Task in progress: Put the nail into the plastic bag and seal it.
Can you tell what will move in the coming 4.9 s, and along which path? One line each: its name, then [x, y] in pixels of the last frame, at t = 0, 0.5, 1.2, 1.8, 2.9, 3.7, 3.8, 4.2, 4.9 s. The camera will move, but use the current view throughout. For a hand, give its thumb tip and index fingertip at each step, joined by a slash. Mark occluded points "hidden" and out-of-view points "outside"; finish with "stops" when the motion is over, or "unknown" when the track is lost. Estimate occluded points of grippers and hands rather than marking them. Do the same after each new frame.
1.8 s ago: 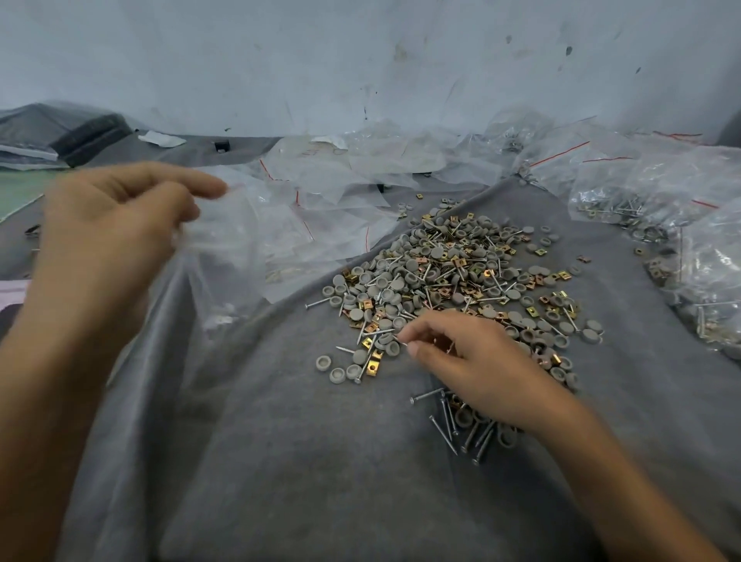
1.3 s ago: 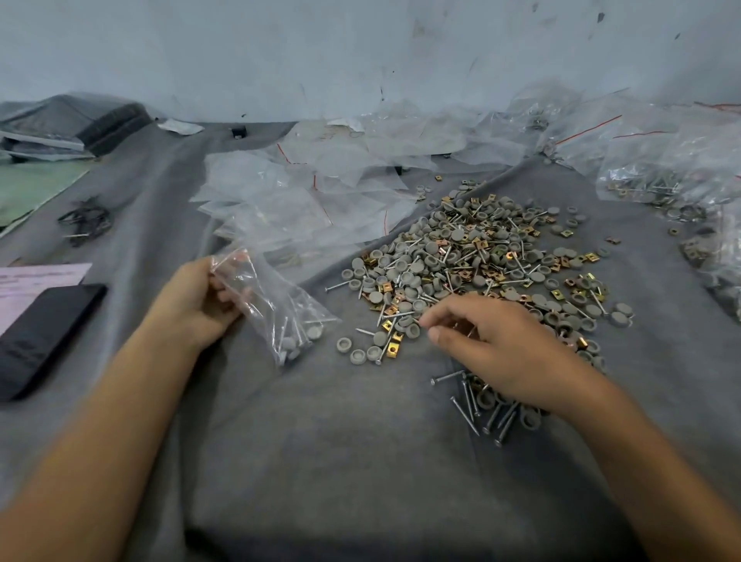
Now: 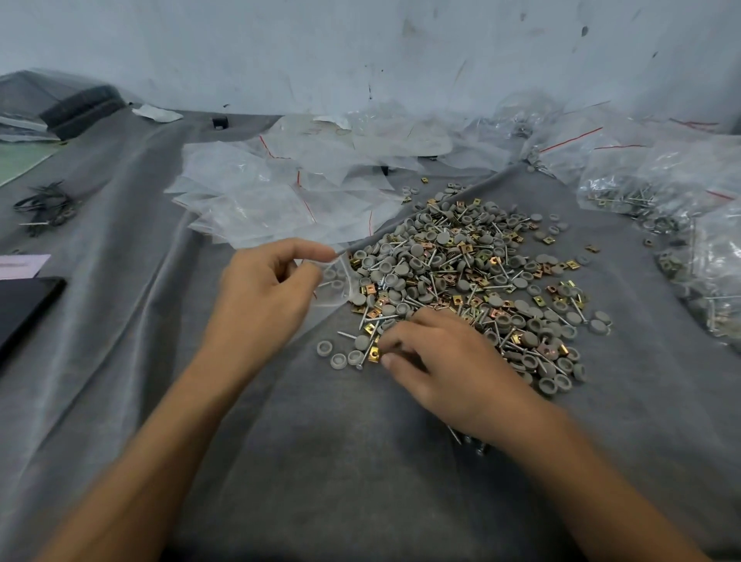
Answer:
clear zip bag with nails, caps and clips: [324, 285] [341, 301] [351, 307] [354, 308] [352, 302] [353, 302] [352, 302] [353, 301] [280, 322]
silver nail: [367, 351] [367, 351] [369, 385] stops
brass square clip: [374, 353] [376, 352] [382, 353] [386, 355] [389, 351] hidden hidden hidden hidden
left hand: [313, 264]/[336, 258] [327, 279]/[351, 272] [341, 288]/[366, 280] [344, 291]/[368, 285] [335, 284]/[357, 275] [341, 289]/[363, 278] [338, 287]/[359, 276] [338, 287]/[359, 274] [372, 312]/[391, 299]
right hand: [386, 352]/[379, 345] [364, 357]/[374, 329] [378, 373]/[385, 366] [407, 328]/[390, 323] [391, 342]/[385, 341] [407, 308]/[398, 297] [400, 324]/[386, 314] [372, 345]/[364, 335] [408, 304]/[400, 309]

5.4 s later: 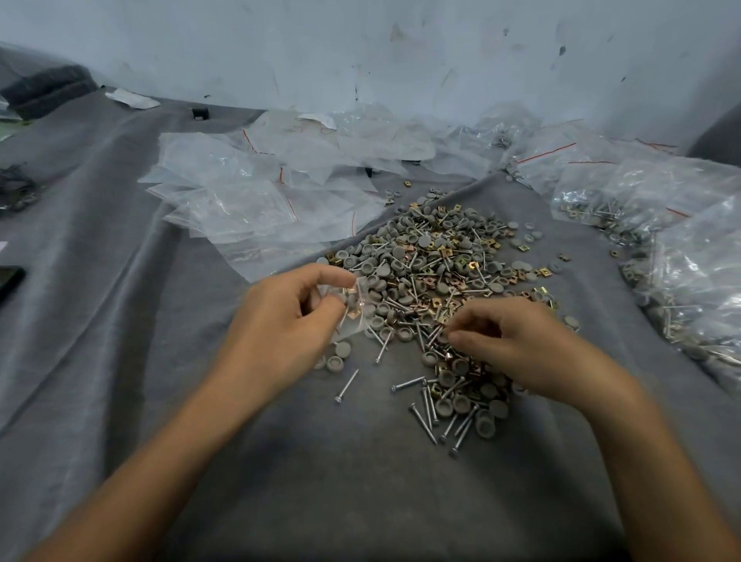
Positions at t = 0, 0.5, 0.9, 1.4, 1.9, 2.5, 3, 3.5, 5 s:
clear zip bag with nails, caps and clips: [350, 311] [350, 312] [346, 308] [346, 307] [346, 309] [346, 306] [264, 321] [360, 322] [364, 316]
left hand: [336, 293]/[360, 287] [341, 295]/[366, 288] [337, 291]/[367, 274] [330, 291]/[354, 286] [337, 293]/[357, 285] [333, 293]/[355, 283] [356, 310]/[375, 295] stops
right hand: [445, 334]/[441, 336] [457, 348]/[432, 336] [427, 326]/[408, 315] [387, 349]/[390, 333] [392, 358]/[391, 341] [425, 312]/[418, 311] [400, 311]/[393, 311] [389, 316]/[379, 304] [393, 322]/[393, 320]

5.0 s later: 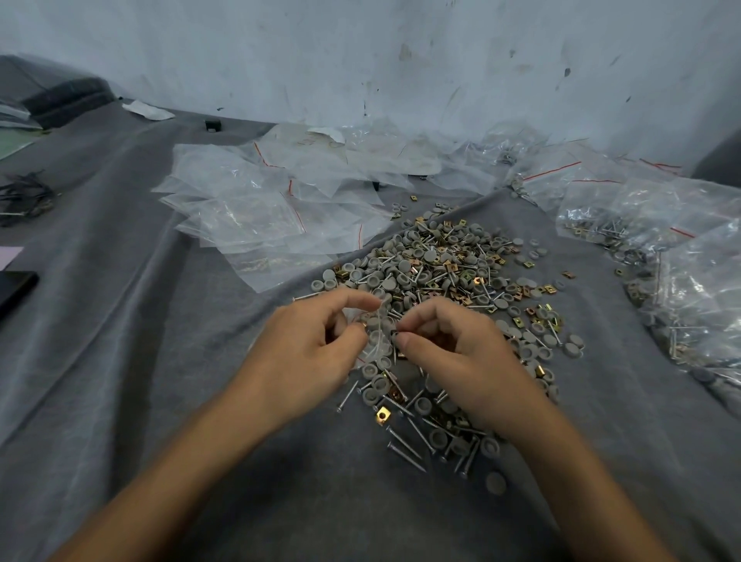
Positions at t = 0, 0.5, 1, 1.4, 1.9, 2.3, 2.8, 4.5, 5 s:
clear zip bag with nails, caps and clips: [370, 330] [365, 332] [368, 317] [366, 314] [375, 328] [386, 362] [381, 357] [361, 318] [547, 296]
left hand: [361, 322]/[385, 305] [364, 324]/[390, 308] [367, 332]/[370, 305] [342, 277]/[341, 280] [343, 275]/[353, 280] [382, 302]/[390, 304] [373, 289]/[377, 294] [308, 254]/[313, 269] unknown
right hand: [399, 337]/[399, 334] [408, 358]/[370, 334] [401, 319]/[393, 301] [398, 323]/[410, 265] [412, 311]/[395, 306] [400, 323]/[395, 301] [402, 327]/[397, 316] [418, 351]/[399, 341] unknown

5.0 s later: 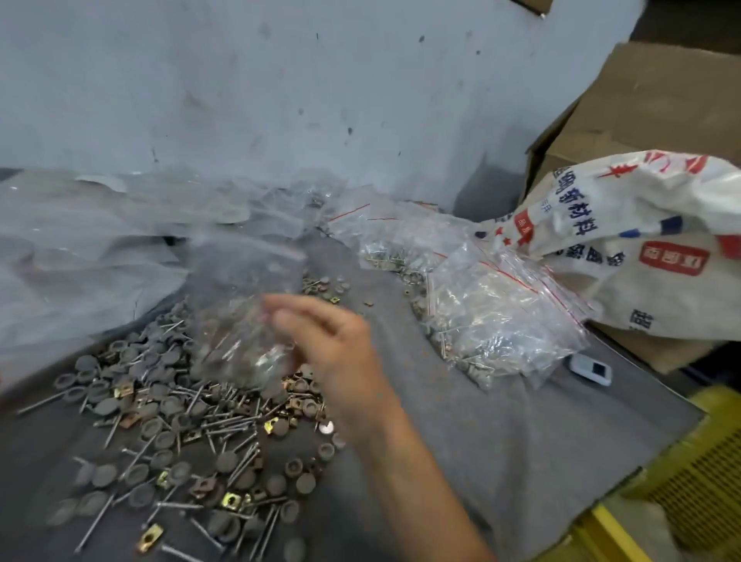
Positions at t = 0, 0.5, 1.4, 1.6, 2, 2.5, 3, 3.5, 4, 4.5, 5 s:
clear zip bag with nails, caps and clips: [298, 359] [432, 317] stops
clear zip bag with red strip: hidden hidden hidden hidden outside [19, 314] [210, 338] [145, 377] [124, 391] [92, 396] [37, 400]

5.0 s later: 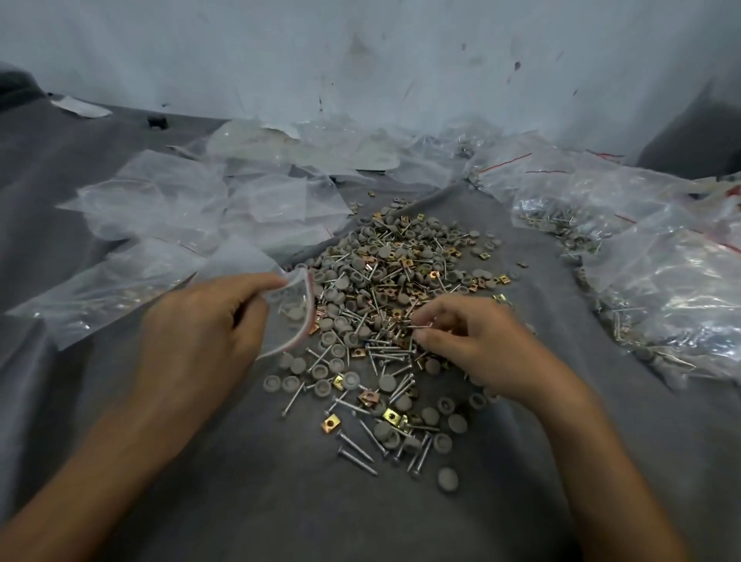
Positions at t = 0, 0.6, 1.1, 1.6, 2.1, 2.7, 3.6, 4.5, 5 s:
clear zip bag with red strip: [266, 295] [262, 299] [268, 301] [289, 315] [293, 316] stops
silver nail: [411, 327] [391, 353] [387, 319] [338, 319] hidden hidden hidden hidden hidden
silver nail: hidden hidden hidden hidden hidden [393, 361] [382, 307] hidden hidden
left hand: [252, 293]/[279, 274] [281, 300]/[305, 284] [303, 307]/[321, 288] [314, 320]/[340, 295] [309, 311]/[343, 290] [307, 312]/[338, 297] [308, 314]/[338, 295] [309, 313]/[340, 300] [308, 313]/[333, 286]
right hand: [413, 330]/[408, 320] [383, 358]/[387, 345] [390, 317]/[392, 329] [353, 326]/[337, 312] [400, 307]/[388, 294] [391, 368]/[390, 361] [401, 303]/[385, 303] [381, 309]/[371, 294] [388, 362]/[397, 368]

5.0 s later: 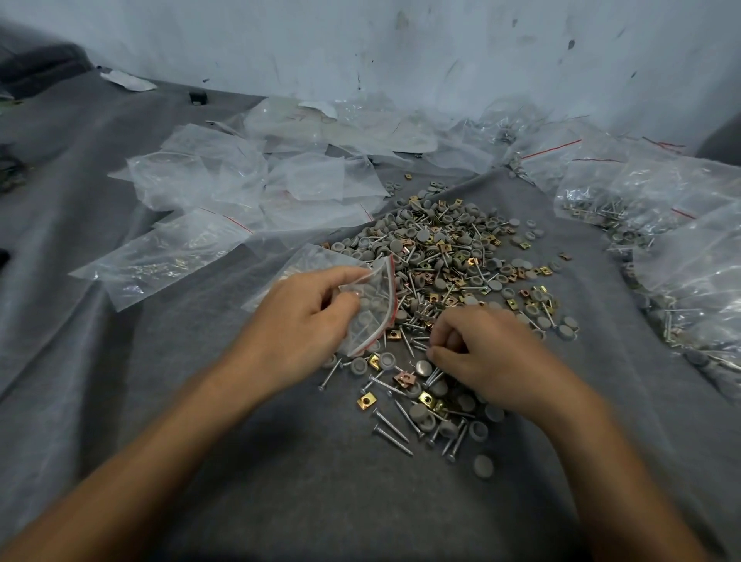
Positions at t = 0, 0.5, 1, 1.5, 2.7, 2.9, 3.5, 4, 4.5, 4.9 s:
silver nail: [423, 346] [423, 348] [421, 341] [417, 294] [415, 299] [379, 312] hidden hidden hidden hidden
copper square clip: [405, 379] [405, 379] [405, 379] [405, 379] [405, 379] [405, 379] [398, 378] [392, 377] [406, 334] [396, 296]
right hand: [424, 346]/[434, 352] [426, 349]/[434, 356] [427, 344]/[423, 345] [427, 300]/[421, 305] [421, 306]/[422, 319] [392, 314]/[390, 321] [376, 361]/[386, 356] [392, 367]/[412, 366] [407, 338]/[415, 346] [402, 307]/[401, 302]

